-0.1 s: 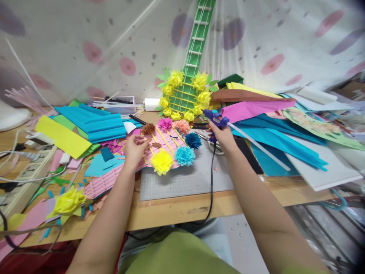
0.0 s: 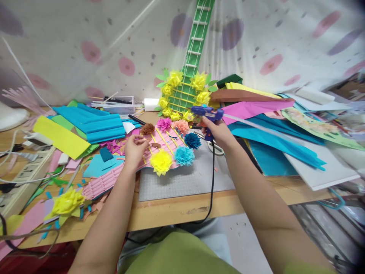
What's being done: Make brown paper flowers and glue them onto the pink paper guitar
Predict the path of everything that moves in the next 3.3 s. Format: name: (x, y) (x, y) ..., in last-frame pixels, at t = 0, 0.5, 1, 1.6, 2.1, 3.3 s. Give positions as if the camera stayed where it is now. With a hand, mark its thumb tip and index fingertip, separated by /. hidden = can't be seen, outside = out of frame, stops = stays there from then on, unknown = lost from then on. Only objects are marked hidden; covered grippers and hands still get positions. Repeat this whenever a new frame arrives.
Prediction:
blue hot glue gun: (209, 115) (168, 131) (167, 131) (168, 128) (215, 126) (202, 137)
small brown paper petal: (140, 141) (139, 141) (140, 142) (141, 142) (134, 140) (143, 134)
left hand: (151, 140)/(143, 138) (151, 140)/(142, 139) (152, 140)/(142, 140) (153, 140)/(143, 139) (144, 138)/(139, 138) (145, 135)/(139, 138)
right hand: (200, 118)/(200, 125) (165, 137)/(174, 141) (164, 137)/(173, 141) (163, 134)/(174, 139) (207, 126)/(207, 133) (148, 136)/(150, 138)

